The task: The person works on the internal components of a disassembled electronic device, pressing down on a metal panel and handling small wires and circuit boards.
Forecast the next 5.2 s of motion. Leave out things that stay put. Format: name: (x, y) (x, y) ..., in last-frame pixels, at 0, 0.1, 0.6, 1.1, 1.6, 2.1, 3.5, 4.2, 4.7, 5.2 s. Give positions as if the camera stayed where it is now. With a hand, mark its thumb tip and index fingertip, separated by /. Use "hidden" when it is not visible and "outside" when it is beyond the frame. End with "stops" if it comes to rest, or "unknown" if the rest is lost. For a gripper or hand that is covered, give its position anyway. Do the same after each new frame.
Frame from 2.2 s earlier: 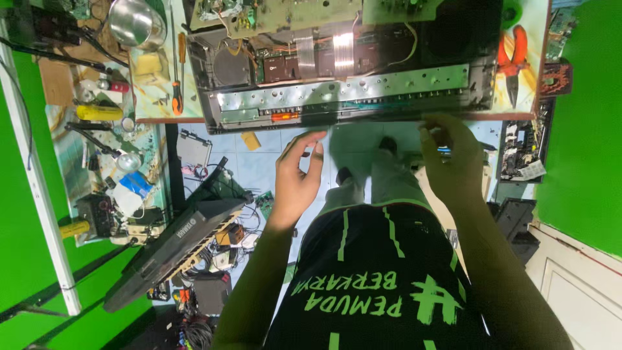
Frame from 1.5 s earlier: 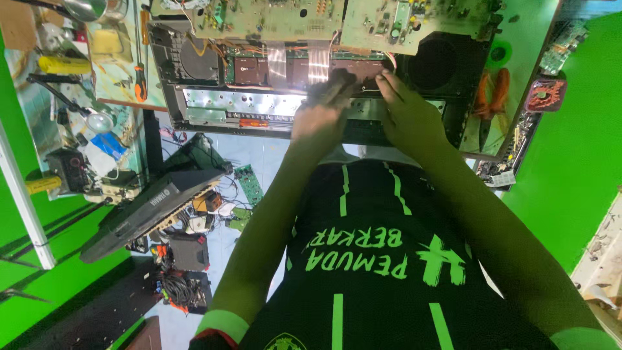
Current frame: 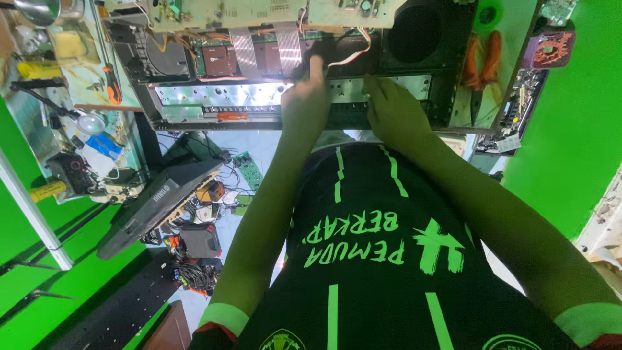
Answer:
left hand: (321, 77)/(318, 66) (318, 79)/(318, 64) (322, 84)/(323, 61) (343, 91)/(332, 65) (346, 92)/(334, 65) (345, 92)/(336, 64) (356, 82)/(347, 42) (353, 81)/(342, 40) (353, 81)/(340, 42) (351, 81)/(338, 48)
right hand: (370, 105)/(367, 75) (370, 105)/(368, 75) (365, 96)/(368, 60) (365, 95)/(368, 63) (364, 90)/(371, 65) (363, 90)/(375, 55) (371, 85)/(376, 62) (367, 82)/(373, 51) (367, 84)/(373, 57) (367, 84)/(374, 58)

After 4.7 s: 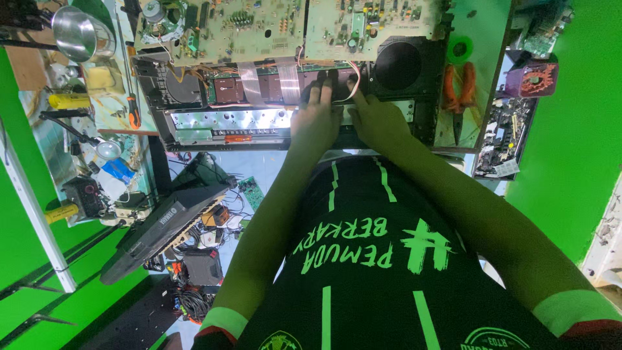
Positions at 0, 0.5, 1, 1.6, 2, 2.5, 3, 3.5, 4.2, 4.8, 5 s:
left hand: (339, 112)/(326, 79) (337, 112)/(324, 84) (339, 113)/(326, 88) (340, 122)/(326, 86) (343, 120)/(328, 84) (346, 115)/(332, 78) (310, 115)/(309, 108) (276, 128)/(264, 106) (320, 140)/(322, 110) (321, 137)/(324, 106) (320, 133)/(322, 106)
right hand: (353, 114)/(356, 91) (353, 114)/(357, 92) (355, 115)/(358, 82) (357, 113)/(358, 82) (358, 112)/(357, 83) (358, 107)/(361, 85) (349, 105)/(351, 102) (352, 128)/(345, 106) (320, 142)/(330, 110) (331, 137)/(342, 105) (335, 134)/(346, 102)

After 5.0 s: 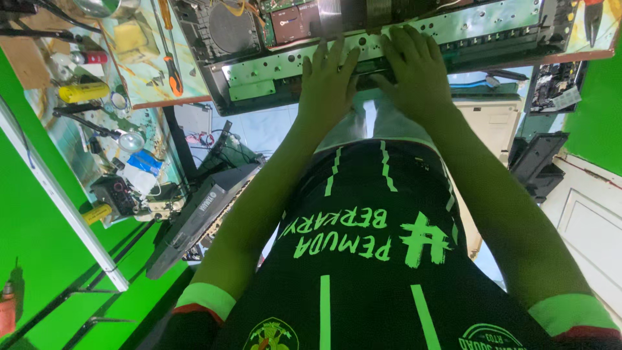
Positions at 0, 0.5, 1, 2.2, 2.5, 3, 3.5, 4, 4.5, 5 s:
left hand: (356, 79)/(357, 45) (350, 84)/(330, 53) (356, 87)/(334, 54) (378, 91)/(359, 52) (384, 92)/(362, 45) (394, 88)/(370, 40) (376, 66)/(342, 29) (342, 73)/(315, 38) (339, 81)/(307, 50) (335, 80)/(300, 53)
right hand: (375, 78)/(385, 35) (397, 81)/(402, 40) (415, 83)/(414, 41) (408, 89)/(427, 38) (408, 86)/(427, 35) (410, 81)/(430, 29) (412, 69)/(414, 24) (364, 68)/(365, 41) (351, 75)/(343, 39) (354, 75)/(340, 43)

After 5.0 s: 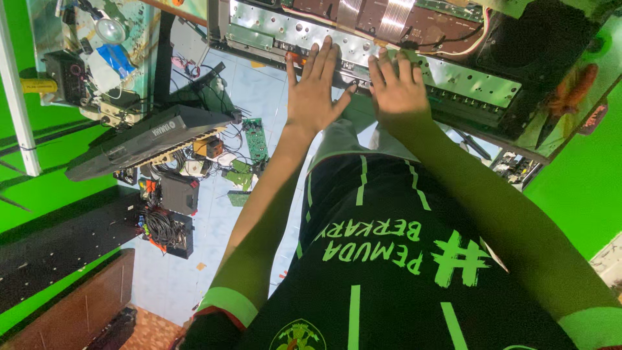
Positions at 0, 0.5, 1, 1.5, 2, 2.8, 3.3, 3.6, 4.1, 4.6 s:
left hand: (353, 86)/(334, 45) (318, 75)/(332, 45) (336, 75)/(337, 42) (320, 76)/(324, 44) (335, 52)/(329, 10) (331, 58)/(325, 16) (331, 54)/(321, 14) (353, 52)/(353, 19) (304, 31)/(299, 12) (303, 14)/outside
right hand: (371, 91)/(373, 57) (370, 89)/(371, 57) (377, 92)/(379, 58) (383, 100)/(386, 60) (371, 98)/(397, 72) (335, 60)/(351, 27) (342, 74)/(346, 41) (436, 71)/(452, 58) (380, 52)/(384, 51) (325, 25)/(318, 13)

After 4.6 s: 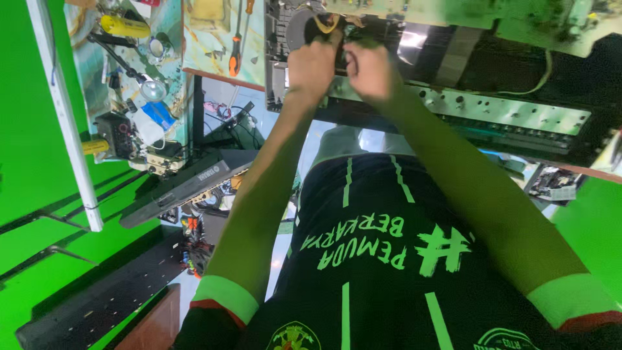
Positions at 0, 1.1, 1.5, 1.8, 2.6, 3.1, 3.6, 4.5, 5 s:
small circuit board: hidden (344, 54) (346, 59) (345, 60) (364, 53) (353, 49) (348, 53) (337, 48) (332, 45)
left hand: (327, 49)/(337, 25) (331, 66)/(335, 52) (339, 75)/(338, 77) (336, 74)/(338, 76) (341, 52)/(349, 46) (326, 41)/(333, 45) (320, 43)/(336, 47) (343, 71)/(341, 64) (362, 83)/(354, 54)
right hand: (351, 56)/(343, 46) (352, 85)/(351, 78) (351, 87)/(349, 80) (350, 90)/(347, 80) (379, 47)/(367, 52) (377, 50)/(371, 42) (361, 43)/(364, 48) (438, 71)/(444, 63) (439, 91)/(463, 70)

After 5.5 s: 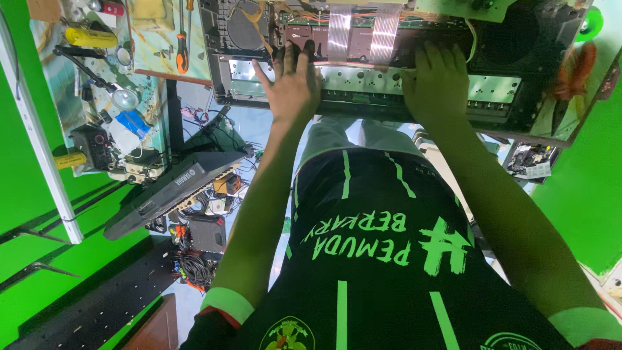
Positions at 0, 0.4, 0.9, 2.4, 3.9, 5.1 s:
left hand: (315, 71)/(304, 49) (309, 65)/(300, 48) (329, 81)/(304, 43) (315, 103)/(310, 110) (313, 94)/(292, 78) (283, 93)/(273, 63)
right hand: (403, 75)/(421, 49) (398, 74)/(420, 53) (398, 76)/(416, 57) (406, 93)/(404, 84) (340, 87)/(338, 62) (302, 83)/(291, 62)

